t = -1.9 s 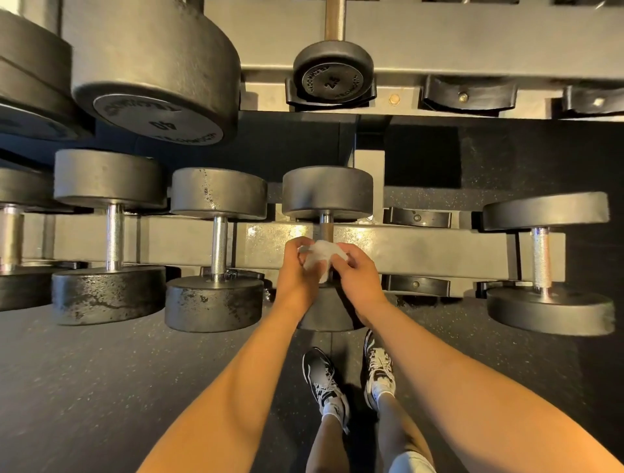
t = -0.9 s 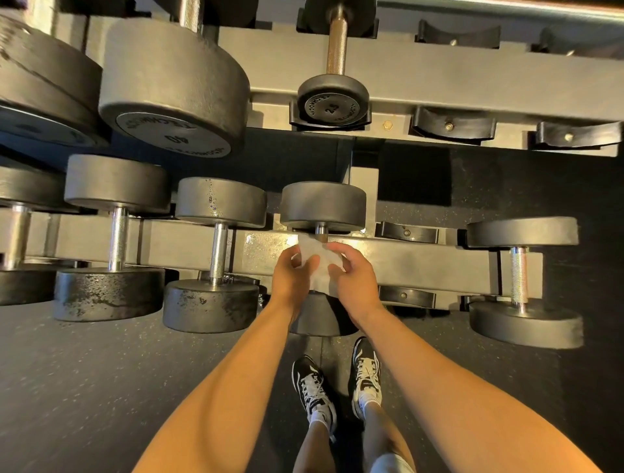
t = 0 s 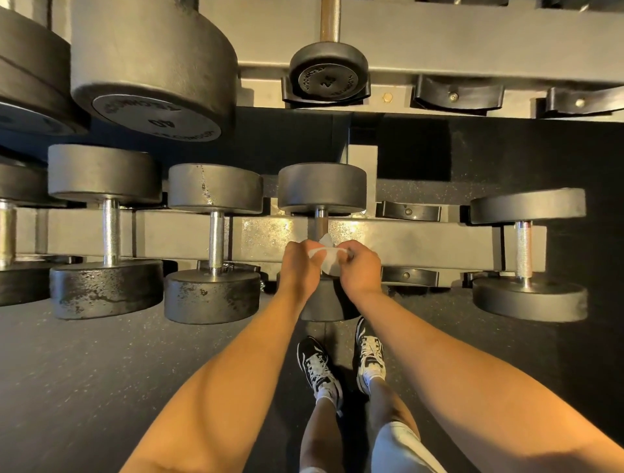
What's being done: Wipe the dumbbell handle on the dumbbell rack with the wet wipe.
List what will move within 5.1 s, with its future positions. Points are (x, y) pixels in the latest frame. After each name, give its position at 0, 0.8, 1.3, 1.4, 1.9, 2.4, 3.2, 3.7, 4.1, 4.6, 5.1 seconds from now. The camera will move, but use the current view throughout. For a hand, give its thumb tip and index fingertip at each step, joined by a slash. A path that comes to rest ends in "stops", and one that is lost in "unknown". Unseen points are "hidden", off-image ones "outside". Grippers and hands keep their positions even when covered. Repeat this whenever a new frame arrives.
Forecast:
white wet wipe: (328, 255) (322, 222) (322, 222) (318, 217) (324, 239) (322, 253) (321, 220) (324, 220) (321, 256) (320, 252) (324, 247)
left hand: (320, 251)/(322, 254) (312, 245)/(313, 235) (305, 252)/(315, 261) (303, 258)/(314, 265) (303, 255)/(316, 264) (302, 257)/(308, 252) (302, 257)/(312, 254) (301, 255)/(309, 250) (301, 255)/(309, 250) (301, 253)/(316, 258) (306, 253)/(307, 247)
right hand: (345, 255)/(334, 254) (323, 220)/(320, 211) (326, 223)/(319, 216) (322, 227)/(314, 217) (323, 244)/(312, 237) (323, 262)/(315, 258) (334, 226)/(318, 220) (330, 223)/(321, 217) (325, 265)/(321, 264) (314, 266)/(312, 260) (325, 250)/(321, 241)

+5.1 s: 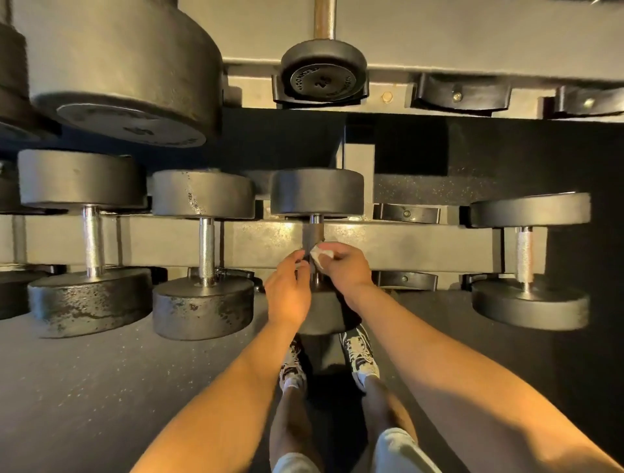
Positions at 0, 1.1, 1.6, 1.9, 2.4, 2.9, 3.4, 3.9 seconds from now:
white wet wipe: (320, 256) (316, 242) (315, 247) (317, 225) (321, 259) (318, 264) (318, 257) (311, 249)
left hand: (302, 262)/(303, 255) (322, 242)/(326, 248) (318, 251)/(328, 245) (325, 229)/(327, 224) (315, 271)/(321, 266) (312, 273)/(318, 273) (322, 266)/(312, 242) (297, 264)/(304, 260)
right hand: (321, 258)/(317, 248) (330, 259)/(329, 249) (331, 258)/(329, 250) (333, 259)/(332, 248) (338, 262)/(331, 253) (337, 266)/(335, 256) (337, 257)/(324, 254) (324, 239)/(315, 237)

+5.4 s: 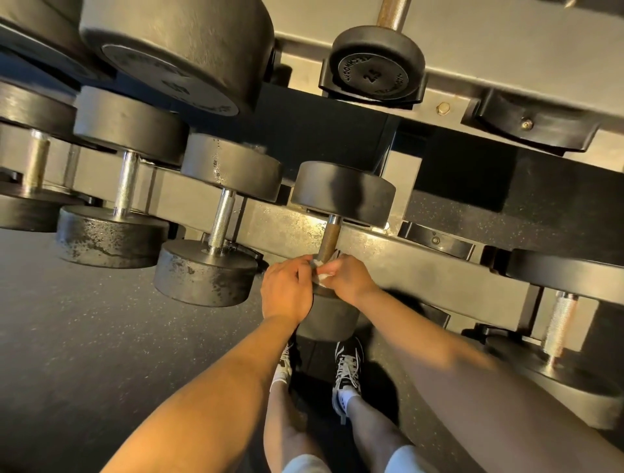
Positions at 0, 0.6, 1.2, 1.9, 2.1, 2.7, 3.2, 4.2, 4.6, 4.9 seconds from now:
white wet wipe: (320, 270) (333, 233) (332, 242) (324, 257) (322, 278) (323, 280) (281, 263) outside outside outside
left hand: (300, 262)/(313, 261) (302, 263)/(311, 258) (304, 264)/(312, 257) (303, 264)/(312, 257) (304, 265)/(311, 259) (304, 264)/(315, 260) (269, 268)/(268, 254) outside outside outside
right hand: (318, 278)/(314, 269) (332, 234)/(327, 225) (327, 241)/(324, 237) (328, 254)/(322, 249) (323, 277)/(316, 272) (331, 281)/(322, 275) (282, 265)/(282, 244) outside outside outside

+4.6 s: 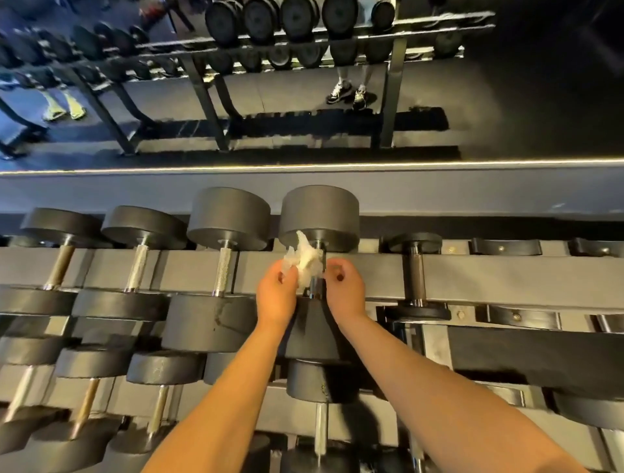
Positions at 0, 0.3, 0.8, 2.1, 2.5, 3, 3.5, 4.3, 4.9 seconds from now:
white wet wipe: (303, 259) (299, 258) (314, 264) (305, 269) (303, 268) (309, 271) (318, 295) (325, 312) (344, 306)
left hand: (292, 269)/(297, 275) (289, 255)/(294, 263) (311, 267)/(316, 267) (318, 286)/(323, 286) (303, 278)/(311, 287) (296, 263)/(298, 251) (300, 258)/(288, 241) (320, 289)/(312, 269) (337, 291)/(307, 268)
right hand: (329, 270)/(325, 264) (328, 270)/(326, 262) (329, 273)/(330, 264) (335, 273)/(333, 266) (330, 274)/(325, 265) (314, 270)/(314, 262) (324, 274)/(318, 276) (327, 295)/(325, 285) (359, 291)/(360, 277)

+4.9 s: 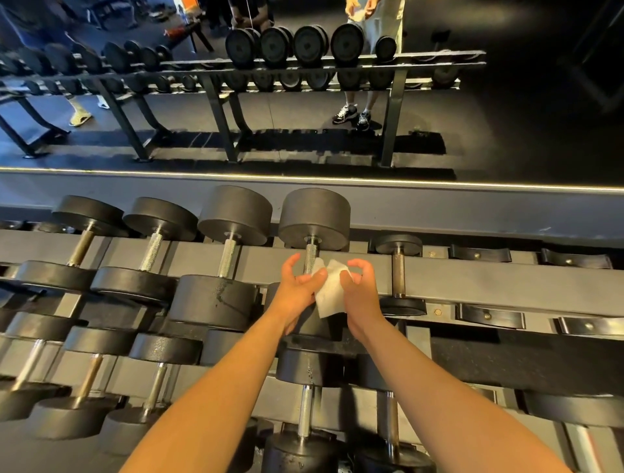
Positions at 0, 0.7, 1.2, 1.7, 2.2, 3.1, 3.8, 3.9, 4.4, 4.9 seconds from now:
white wet wipe: (330, 287) (324, 273) (327, 262) (320, 258) (326, 242) (313, 249) (312, 264) (311, 266) (305, 284) (320, 270)
left hand: (323, 272)/(300, 254) (316, 264)/(321, 253) (320, 259)/(322, 247) (315, 257)/(317, 249) (300, 261)/(308, 259) (295, 263)/(308, 264) (296, 264)/(305, 278) (293, 269)/(304, 280) (288, 271)/(300, 275) (291, 267)/(304, 272)
right hand: (342, 274)/(344, 262) (339, 271)/(330, 254) (341, 264)/(336, 244) (323, 263)/(322, 244) (335, 244)/(329, 233) (314, 260)/(304, 251) (309, 276)/(301, 268) (307, 274)/(301, 271) (307, 283)/(302, 280) (322, 263)/(318, 260)

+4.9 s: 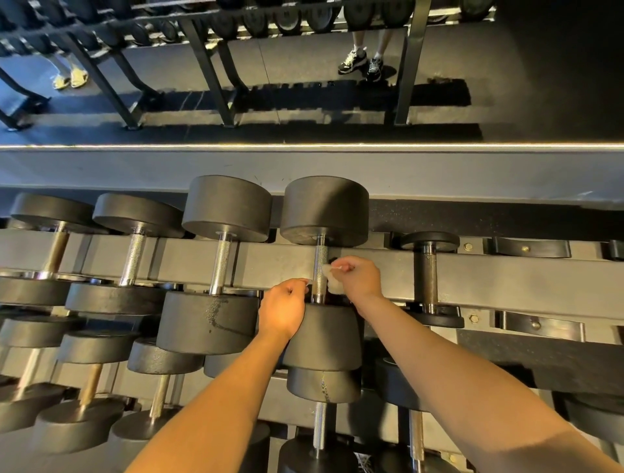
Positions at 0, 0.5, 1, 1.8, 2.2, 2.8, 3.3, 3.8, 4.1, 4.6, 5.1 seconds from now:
white wet wipe: (333, 279) (320, 272) (312, 290) (320, 280) (316, 277) (316, 245) (327, 241) (321, 240) (329, 253) (329, 241) hidden
left hand: (298, 282)/(314, 284) (300, 281)/(316, 282) (293, 280)/(308, 274) (299, 280)/(310, 277) (314, 274)/(314, 273) (318, 250)/(324, 244) (321, 244)/(329, 238) (316, 249)/(324, 244) (322, 260)/(332, 252) (323, 239)/(331, 239) (323, 275)/(330, 285)
right hand: (336, 270)/(331, 266) (326, 271)/(319, 260) (316, 293)/(307, 287) (330, 276)/(320, 269) (328, 273)/(323, 259) (336, 273)/(330, 268) (337, 272)/(334, 263) (335, 273)/(334, 262) (335, 273)/(333, 263) stops

